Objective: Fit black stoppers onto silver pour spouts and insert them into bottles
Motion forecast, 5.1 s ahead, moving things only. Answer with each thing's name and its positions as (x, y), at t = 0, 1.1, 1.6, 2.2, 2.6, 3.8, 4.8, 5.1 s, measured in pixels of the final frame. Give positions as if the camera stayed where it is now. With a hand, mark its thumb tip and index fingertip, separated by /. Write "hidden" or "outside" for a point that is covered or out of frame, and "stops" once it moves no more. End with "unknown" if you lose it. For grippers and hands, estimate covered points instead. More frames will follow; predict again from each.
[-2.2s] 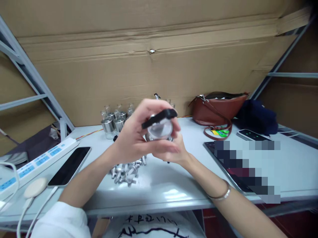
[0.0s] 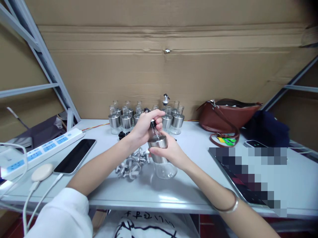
glass bottle with steel sleeve: (160, 151) (161, 140) (161, 143) (165, 134) (152, 125) (153, 122) stops
silver pour spout: (152, 119) (150, 120) hidden hidden hidden hidden (135, 117) (133, 124)
black spout lever: (147, 110) (144, 108) (119, 94) (143, 109) (149, 113) hidden (136, 112) (136, 119)
left hand: (165, 113)/(154, 119) (171, 110)/(154, 122) (153, 89)/(140, 104) (170, 127)/(168, 122) (155, 118)/(152, 114) (148, 119)/(155, 108) (142, 122)/(144, 118) (130, 132)/(138, 121)
right hand: (149, 150)/(152, 138) (150, 146)/(157, 129) (149, 150)/(157, 135) (159, 134)/(168, 120) (185, 121)/(192, 110) (158, 144)/(156, 146) (152, 158)/(143, 153) (151, 158)/(142, 155)

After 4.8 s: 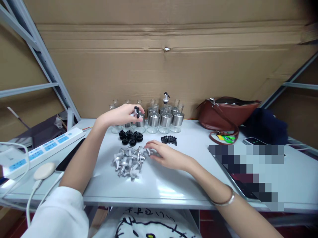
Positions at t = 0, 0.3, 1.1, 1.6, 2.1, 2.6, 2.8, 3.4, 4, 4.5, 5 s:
silver pour spout: (136, 115) (133, 122) (151, 136) (151, 138) (141, 133) (133, 127) (135, 125) (137, 123) (149, 138) (154, 141) (136, 127)
black spout lever: (137, 110) (137, 118) (154, 133) (154, 134) (154, 135) (170, 133) (172, 136) (172, 137) hidden hidden hidden
small black spout plug: hidden hidden hidden hidden (145, 127) (139, 121) (136, 119) (137, 117) (154, 136) hidden hidden
left hand: (143, 120)/(144, 116) (131, 130)/(138, 120) (152, 146)/(145, 143) (152, 149)/(141, 143) (136, 140)/(134, 140) (136, 134)/(125, 132) (136, 134)/(126, 132) (141, 134)/(135, 129) (153, 146)/(148, 143) (156, 146)/(148, 147) (134, 131)/(133, 131)
right hand: (153, 155)/(144, 150) (152, 156)/(143, 152) (151, 142)/(154, 132) (154, 140)/(150, 131) (161, 137)/(152, 134) (173, 133)/(170, 135) (175, 135)/(171, 136) (172, 134)/(169, 135) (156, 138)/(152, 136) (159, 138)/(157, 143) (164, 132)/(161, 134)

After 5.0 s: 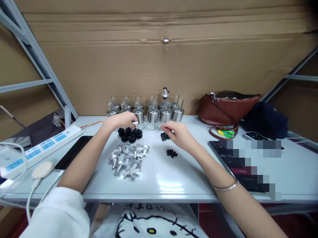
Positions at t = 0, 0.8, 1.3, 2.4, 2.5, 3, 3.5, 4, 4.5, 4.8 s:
silver pour spout: (135, 123) (136, 127) (137, 127) (132, 120) (133, 121) (136, 122) (135, 122) (142, 123) (146, 127) (137, 125)
black ribbed stopper: hidden hidden hidden (150, 135) (150, 135) (150, 135) (150, 135) (150, 135) (148, 132) (139, 132)
left hand: (133, 128)/(132, 128) (134, 130)/(133, 131) (133, 129)/(133, 131) (130, 123)/(129, 123) (132, 124)/(131, 124) (132, 124)/(134, 125) (132, 125)/(134, 126) (140, 127)/(140, 127) (143, 129)/(143, 131) (134, 127)/(132, 130)
right hand: (164, 128)/(161, 130) (171, 139)/(169, 141) (174, 143)/(171, 145) (169, 143)/(172, 149) (168, 143)/(172, 149) (168, 142)/(169, 147) (167, 142)/(167, 145) (167, 140)/(166, 143) (166, 138)/(164, 141) (166, 138)/(164, 141)

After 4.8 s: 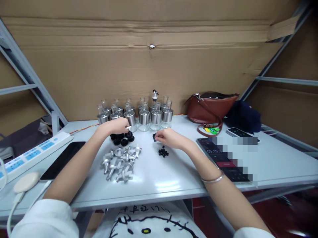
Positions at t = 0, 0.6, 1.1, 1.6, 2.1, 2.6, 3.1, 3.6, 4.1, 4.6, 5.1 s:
silver pour spout: (129, 128) (128, 131) (126, 130) (123, 131) (127, 133) (127, 132) (139, 127) (140, 139) (142, 151) (143, 156) (137, 146)
black ribbed stopper: hidden hidden hidden hidden hidden hidden hidden hidden (137, 152) (136, 155) (131, 145)
left hand: (126, 130)/(124, 133) (124, 133)/(124, 135) (121, 133)/(121, 135) (121, 136)/(118, 137) (125, 139)/(123, 137) (122, 137)/(123, 139) (138, 136)/(140, 124) (143, 146)/(144, 133) (147, 157)/(143, 146) (139, 158)/(140, 153) (133, 141)/(130, 148)
right hand: (157, 139)/(156, 142) (157, 140)/(156, 143) (157, 140)/(156, 143) (157, 141)/(156, 143) (161, 140)/(158, 145) (165, 145)/(160, 148) (144, 136)/(143, 133) (139, 137)/(145, 142) (144, 144)/(150, 155) (144, 163)/(149, 161) (137, 148)/(141, 149)

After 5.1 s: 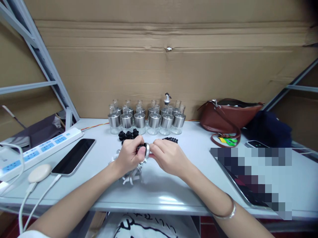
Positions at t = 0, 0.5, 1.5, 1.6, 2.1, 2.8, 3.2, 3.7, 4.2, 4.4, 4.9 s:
silver pour spout: (148, 151) (149, 149) (145, 145) (145, 145) (160, 133) (145, 139) (138, 153) (135, 157) hidden hidden hidden
black ribbed stopper: (143, 148) (146, 148) (141, 143) (141, 142) (125, 123) (127, 132) (128, 131) (128, 130) hidden hidden hidden
left hand: (145, 145)/(140, 152) (146, 143)/(143, 151) (140, 143)/(139, 145) (136, 139)/(136, 143) (125, 124)/(122, 124) (127, 130)/(129, 128) (128, 131)/(129, 128) (128, 130)/(128, 130) (129, 127)/(129, 124) (140, 116)/(140, 108) (156, 117)/(159, 99)
right hand: (148, 152)/(151, 154) (151, 147)/(159, 159) (145, 148)/(153, 160) (146, 148)/(153, 157) (161, 138)/(158, 139) (151, 143)/(149, 145) (142, 155)/(138, 158) (140, 164)/(133, 162) (148, 146)/(142, 141) (162, 111)/(161, 101) (161, 97)/(166, 97)

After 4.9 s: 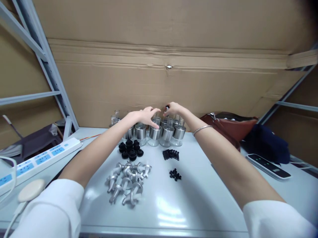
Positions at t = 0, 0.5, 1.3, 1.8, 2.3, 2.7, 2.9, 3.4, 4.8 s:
glass bottle with steel sleeve: (166, 122) (178, 94) (172, 126) (168, 129) (167, 131) stops
silver pour spout with black lever and stopper: (167, 108) (203, 69) (181, 102) (171, 112) (171, 115) (171, 115) (172, 114) (179, 113) (164, 192)
left hand: (158, 128)/(160, 110) (168, 128)/(173, 118) (164, 117)/(169, 118) (162, 116)/(163, 113) (162, 115)/(162, 115) (160, 117)/(160, 118) (160, 119)/(159, 121) (161, 118)/(160, 118) (165, 212)/(156, 194)
right hand: (162, 108)/(166, 109) (194, 68)/(198, 62) (175, 99)/(179, 101) (168, 111)/(169, 111) (165, 115)/(170, 113) (165, 115)/(169, 113) (167, 113)/(171, 113) (174, 111)/(176, 114) (175, 199)/(168, 182)

